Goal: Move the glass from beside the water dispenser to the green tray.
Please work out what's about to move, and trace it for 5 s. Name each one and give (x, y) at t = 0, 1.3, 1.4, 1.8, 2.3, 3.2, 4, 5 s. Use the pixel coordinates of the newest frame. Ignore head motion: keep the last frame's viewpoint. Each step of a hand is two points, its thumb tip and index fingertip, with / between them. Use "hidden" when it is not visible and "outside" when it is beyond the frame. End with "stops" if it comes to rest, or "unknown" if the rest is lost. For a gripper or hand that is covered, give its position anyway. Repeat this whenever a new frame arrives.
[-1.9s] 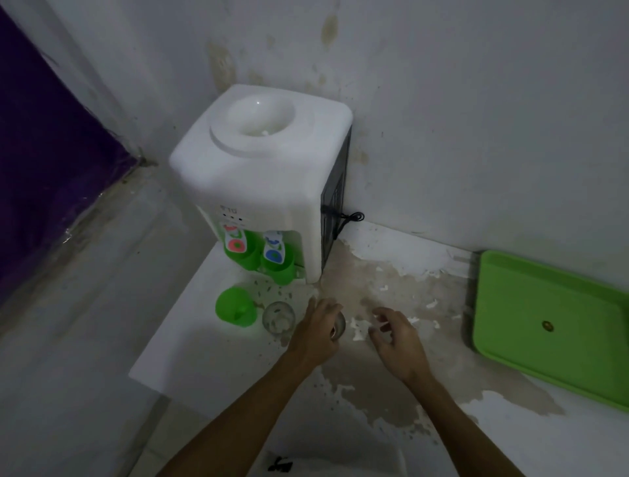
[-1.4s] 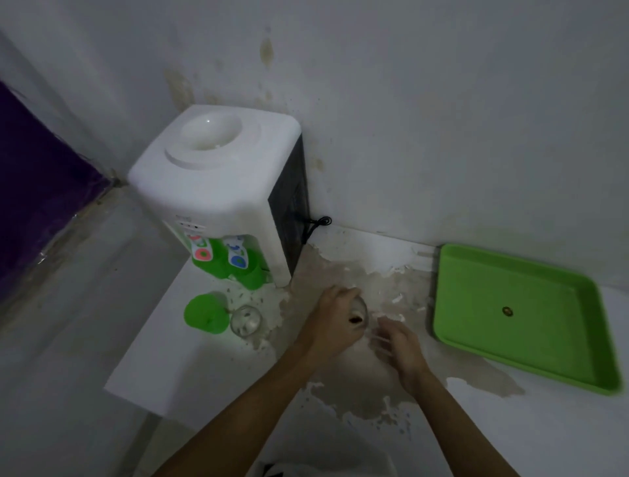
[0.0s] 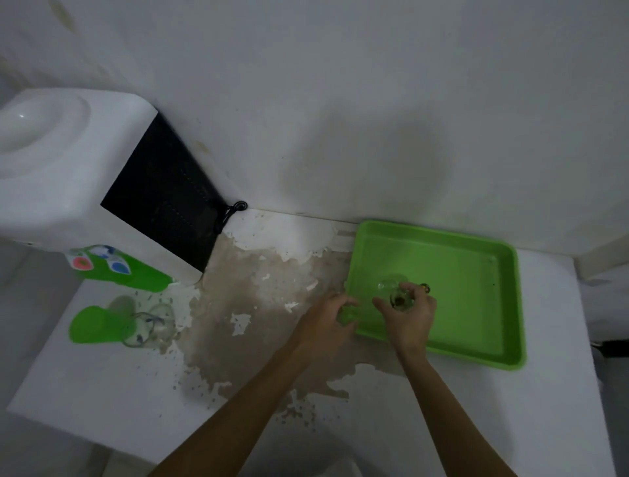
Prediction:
small clear glass mug: (395, 293) (375, 304) stops
clear glass mug: (149, 326) (149, 326) (149, 326) (160, 327) (169, 317) (317, 328) (428, 319) (429, 311)
left hand: (356, 322)/(360, 302) (196, 339)/(199, 331) (168, 341)/(170, 325) (145, 343)/(151, 308) (151, 336)/(158, 306) (299, 358)/(317, 322) (378, 335)/(386, 320) (361, 324)/(368, 311)
right hand: (374, 303)/(399, 289) (233, 323)/(230, 324) (208, 324)/(203, 325) (173, 322)/(164, 323) (193, 322)/(186, 328) (312, 325)/(298, 325) (433, 317)/(455, 316) (415, 317)/(433, 297)

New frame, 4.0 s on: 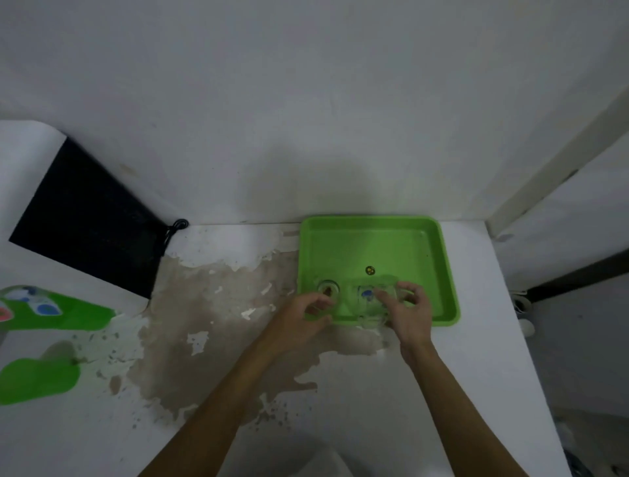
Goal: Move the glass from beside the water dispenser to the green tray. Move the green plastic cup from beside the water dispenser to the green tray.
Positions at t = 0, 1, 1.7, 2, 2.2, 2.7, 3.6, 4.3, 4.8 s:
green plastic cup: (37, 380) (37, 380) (37, 380) (37, 380) (37, 380) (45, 369) (195, 329) (326, 248) (330, 238)
left hand: (330, 319)/(335, 303) (314, 313)/(319, 300) (187, 359)/(190, 351) (66, 395)/(67, 387) (31, 398)/(24, 378) (32, 391)/(20, 356) (175, 356)/(165, 306) (288, 280)/(284, 252) (298, 268)/(296, 249)
right hand: (375, 291)/(394, 287) (363, 297)/(376, 275) (235, 347)/(229, 347) (132, 370)/(121, 373) (107, 372)/(91, 379) (89, 376)/(78, 379) (206, 318)/(192, 329) (326, 235)/(344, 232) (325, 242)/(334, 226)

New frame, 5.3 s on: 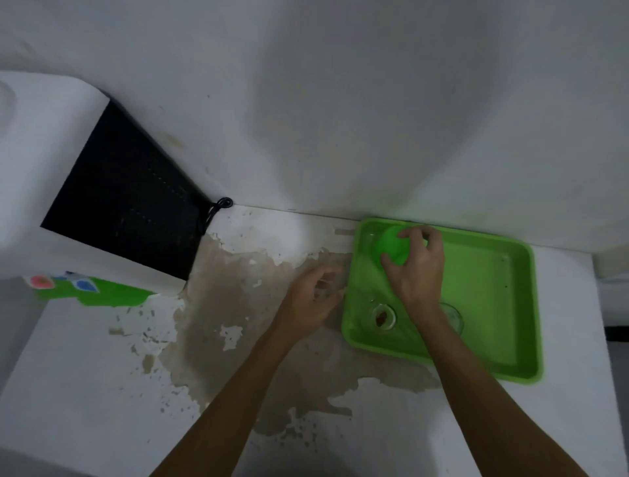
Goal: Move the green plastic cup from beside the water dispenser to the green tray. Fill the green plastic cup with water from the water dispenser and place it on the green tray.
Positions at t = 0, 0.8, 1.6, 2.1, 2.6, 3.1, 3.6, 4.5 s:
green plastic cup: (123, 294) (123, 294) (112, 301) (165, 321) (300, 308) (416, 285) (442, 257) (444, 253)
left hand: (339, 291)/(340, 273) (142, 337)/(139, 328) (99, 310)/(74, 290) (151, 348)/(129, 315) (295, 362)/(268, 306) (376, 297)/(376, 283) (389, 272)/(393, 261) (326, 298)/(332, 291)
right hand: (384, 259)/(400, 240) (210, 311)/(208, 310) (162, 313)/(159, 315) (194, 332)/(192, 330) (312, 313)/(287, 314) (452, 281)/(450, 279) (438, 254)/(461, 234) (392, 270)/(398, 260)

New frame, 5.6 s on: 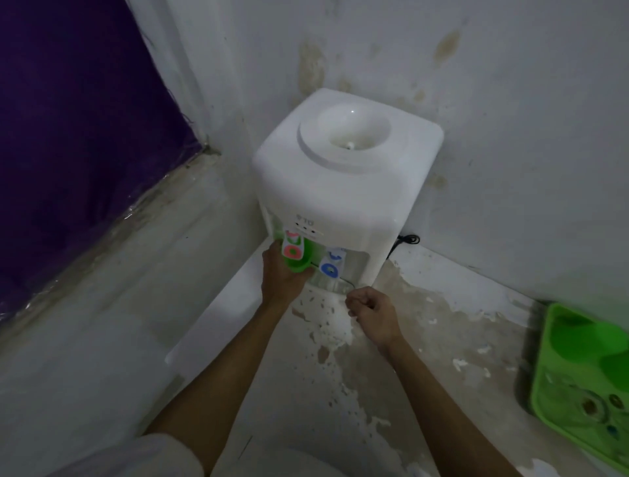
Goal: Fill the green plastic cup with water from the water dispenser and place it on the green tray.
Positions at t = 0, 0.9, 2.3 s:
green plastic cup: (298, 257) (354, 311) outside
left hand: (319, 270)/(290, 243) (377, 329)/(354, 295) outside
right hand: (351, 303)/(349, 303) (398, 338)/(395, 336) outside

